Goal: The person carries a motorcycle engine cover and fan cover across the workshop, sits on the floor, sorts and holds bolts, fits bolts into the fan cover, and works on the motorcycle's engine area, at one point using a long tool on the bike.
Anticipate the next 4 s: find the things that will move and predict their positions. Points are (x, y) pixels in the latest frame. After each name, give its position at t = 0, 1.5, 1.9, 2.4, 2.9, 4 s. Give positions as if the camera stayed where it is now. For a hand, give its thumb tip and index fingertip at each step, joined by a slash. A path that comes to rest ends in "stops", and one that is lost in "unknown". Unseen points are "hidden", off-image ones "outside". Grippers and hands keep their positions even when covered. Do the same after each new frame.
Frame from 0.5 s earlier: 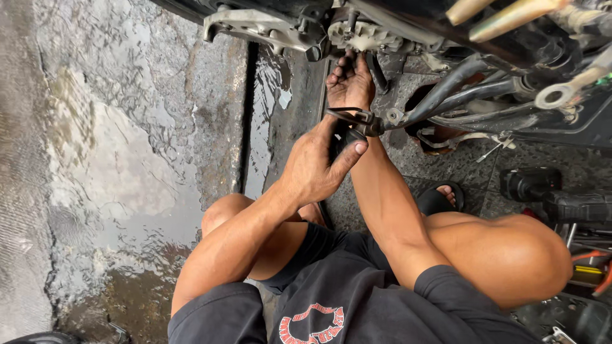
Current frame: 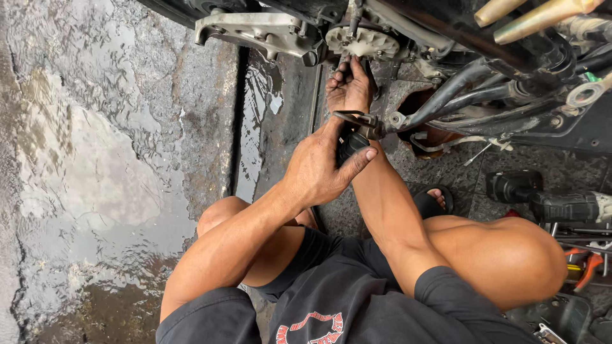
left hand: (375, 154)/(358, 117) (265, 142)/(270, 127) (276, 136)/(277, 132) (288, 165)/(278, 160) (279, 152)/(263, 150) (302, 143)/(293, 140)
right hand: (359, 51)/(348, 57) (347, 61)/(333, 66) (312, 76)/(307, 81) (340, 176)/(344, 172) unknown

